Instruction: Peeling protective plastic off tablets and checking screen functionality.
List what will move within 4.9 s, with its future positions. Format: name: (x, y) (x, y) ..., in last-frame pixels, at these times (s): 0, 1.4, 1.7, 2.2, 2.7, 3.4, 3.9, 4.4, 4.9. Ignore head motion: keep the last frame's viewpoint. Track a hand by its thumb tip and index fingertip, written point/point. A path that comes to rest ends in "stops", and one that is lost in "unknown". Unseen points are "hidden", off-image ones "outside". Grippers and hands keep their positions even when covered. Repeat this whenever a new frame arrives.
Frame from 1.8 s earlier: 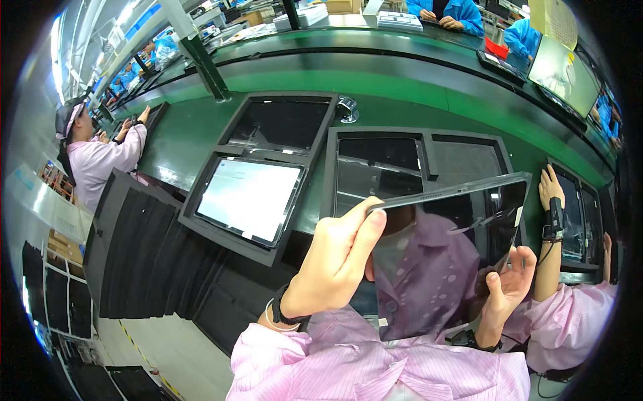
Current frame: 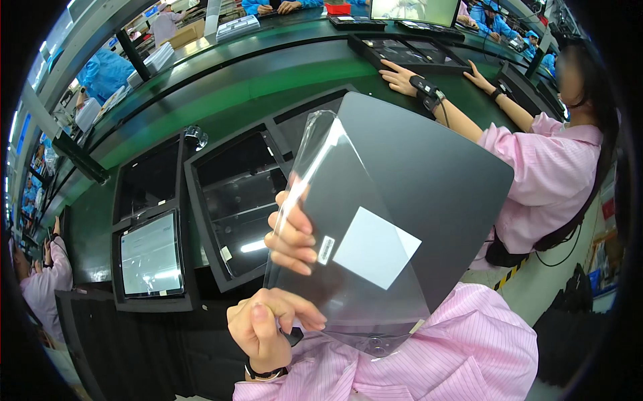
grey tablet with loose protective film: (387, 221) (350, 205) (345, 182) (344, 181) (331, 141) (221, 200) (290, 192) (285, 207) (215, 308)
left hand: (261, 298)/(295, 325) (179, 123)/(181, 107) (202, 131)/(197, 124) (200, 132)/(196, 117) (201, 146)/(239, 124) (88, 179)/(121, 173) (136, 118)/(179, 134) (135, 132)/(167, 137) (93, 189)/(98, 191)
right hand: (365, 180)/(346, 168) (438, 106)/(422, 137) (423, 92)/(418, 123) (416, 92)/(413, 119) (407, 71)/(407, 78) (395, 201)/(395, 192) (336, 125)/(330, 125) (332, 129)/(325, 132) (209, 104)/(210, 109)

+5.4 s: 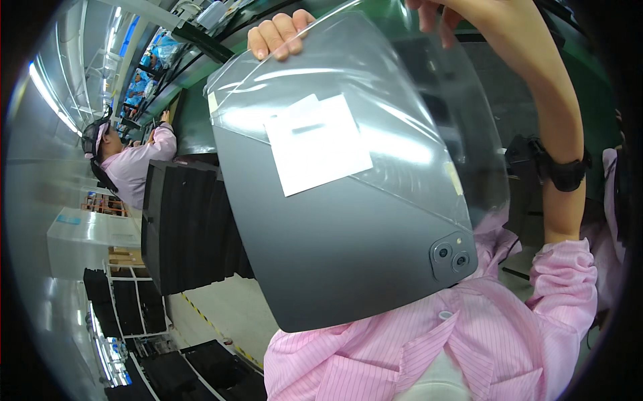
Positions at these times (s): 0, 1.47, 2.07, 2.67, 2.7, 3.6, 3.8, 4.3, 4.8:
grey tablet with loose protective film: (342, 185) (432, 21) (447, 104) (474, 122) (484, 123) (495, 101) stops
left hand: (250, 64)/(257, 60) (333, 71)/(345, 64) (362, 125)/(376, 115) (403, 164)/(415, 154) (414, 175)/(425, 165) (422, 55)/(405, 29) (421, 56)/(409, 37) (423, 54)/(409, 36) (435, 136)/(446, 120)
right hand: outside (532, 80)/(532, 63) (544, 86)/(520, 76) (550, 94)/(538, 84) (553, 93)/(544, 85) (514, 34)/(514, 33) (515, 34)/(514, 33) (511, 38)/(508, 36) (529, 142)/(520, 130)

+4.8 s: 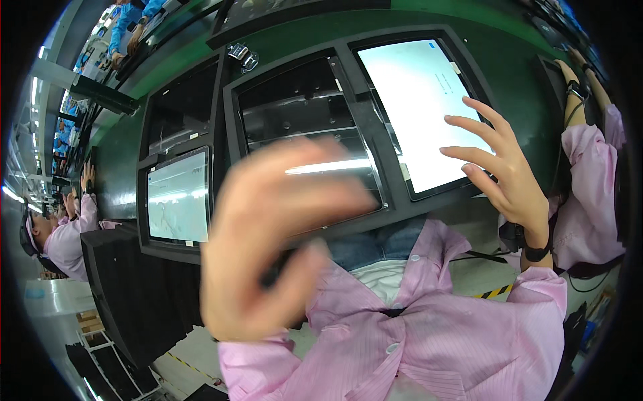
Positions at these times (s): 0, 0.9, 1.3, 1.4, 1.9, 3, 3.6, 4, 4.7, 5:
right hand: (472, 164)/(459, 151) (465, 192)/(433, 180) (429, 67)/(390, 60) (404, 49)/(374, 46) (459, 32)/(436, 29) (411, 179)/(371, 187) (358, 43)/(322, 50) (417, 139)/(362, 153) (313, 218)/(277, 229) (277, 127)/(239, 138)

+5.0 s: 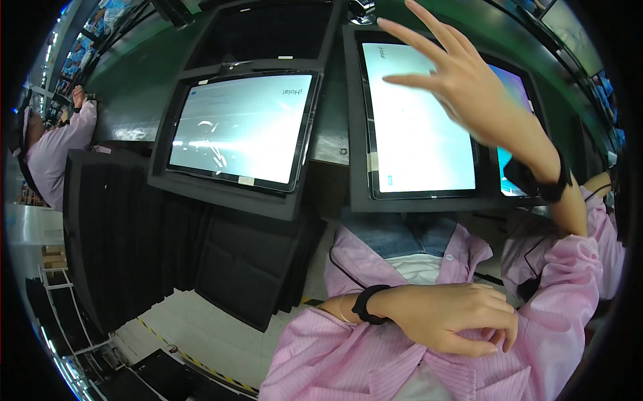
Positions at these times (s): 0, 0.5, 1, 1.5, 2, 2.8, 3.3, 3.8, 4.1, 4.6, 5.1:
left hand: (485, 353)/(497, 346) (476, 352)/(492, 343) (485, 336)/(497, 327) (484, 335)/(496, 325) (483, 333)/(495, 323) (477, 336)/(488, 325) (480, 330)/(488, 318) (475, 329)/(484, 318) (477, 327)/(486, 316) (480, 321)/(490, 310) (480, 317)/(486, 306)
right hand: (437, 86)/(393, 76) (435, 44)/(392, 27) (537, 147)/(509, 129) (479, 65)/(456, 51) (515, 136)/(493, 129) (476, 124)/(443, 113) (407, 54)/(376, 47) (431, 39)/(398, 19) (466, 50)/(446, 43) (499, 77)/(469, 64) (510, 180)/(481, 181)

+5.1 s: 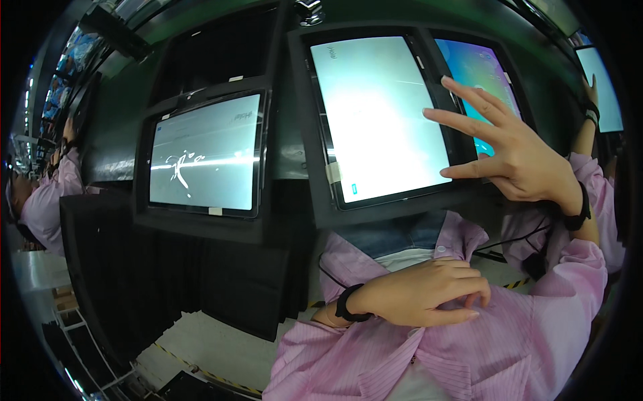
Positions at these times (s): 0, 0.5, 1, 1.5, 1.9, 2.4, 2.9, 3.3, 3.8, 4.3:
grey tablet with loose protective film: (482, 98) (482, 98) (482, 98) (482, 98) (482, 98) (482, 98) (513, 80) (511, 48) (512, 79) hidden
black-edged tablet: (380, 115) (380, 115) (380, 115) (380, 115) (380, 115) (380, 115) (421, 76) (420, 66) (422, 71) hidden
black foam tray: (447, 110) (447, 110) (447, 110) (447, 110) (447, 110) (447, 110) (480, 81) (480, 65) (483, 74) hidden
right hand: (491, 166)/(458, 173) (393, 191)/(362, 192) (361, 39)/(324, 44) (447, 69)/(386, 64) (495, 102)/(459, 102) (535, 156)/(546, 113) (502, 172)/(496, 144) (462, 121)/(441, 77) (325, 17)/outside (318, 21)/outside

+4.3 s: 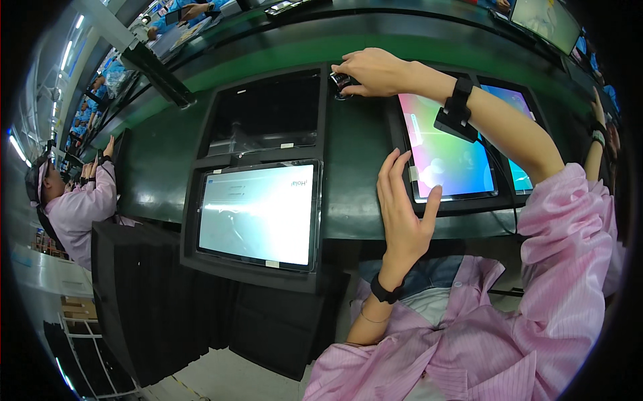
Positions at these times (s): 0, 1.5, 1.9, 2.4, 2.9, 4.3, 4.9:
black foam tray: (258, 157) (258, 157) (266, 149) (242, 188) (403, 205) (452, 171) (452, 171)
black-edged tablet with tape tabs: (255, 215) (255, 215) (264, 209) (252, 248) (353, 261) (421, 185) (445, 179)
tablet with dark screen: (264, 113) (264, 113) (269, 110) (232, 136) (457, 173) (501, 146) (501, 146)
right hand: (351, 92)/(340, 67) (369, 73)/(351, 70) (309, 69)/(306, 69) (291, 62)/(277, 53) (531, 176)/(529, 156) (457, 183)/(449, 159) (483, 166)/(463, 155)

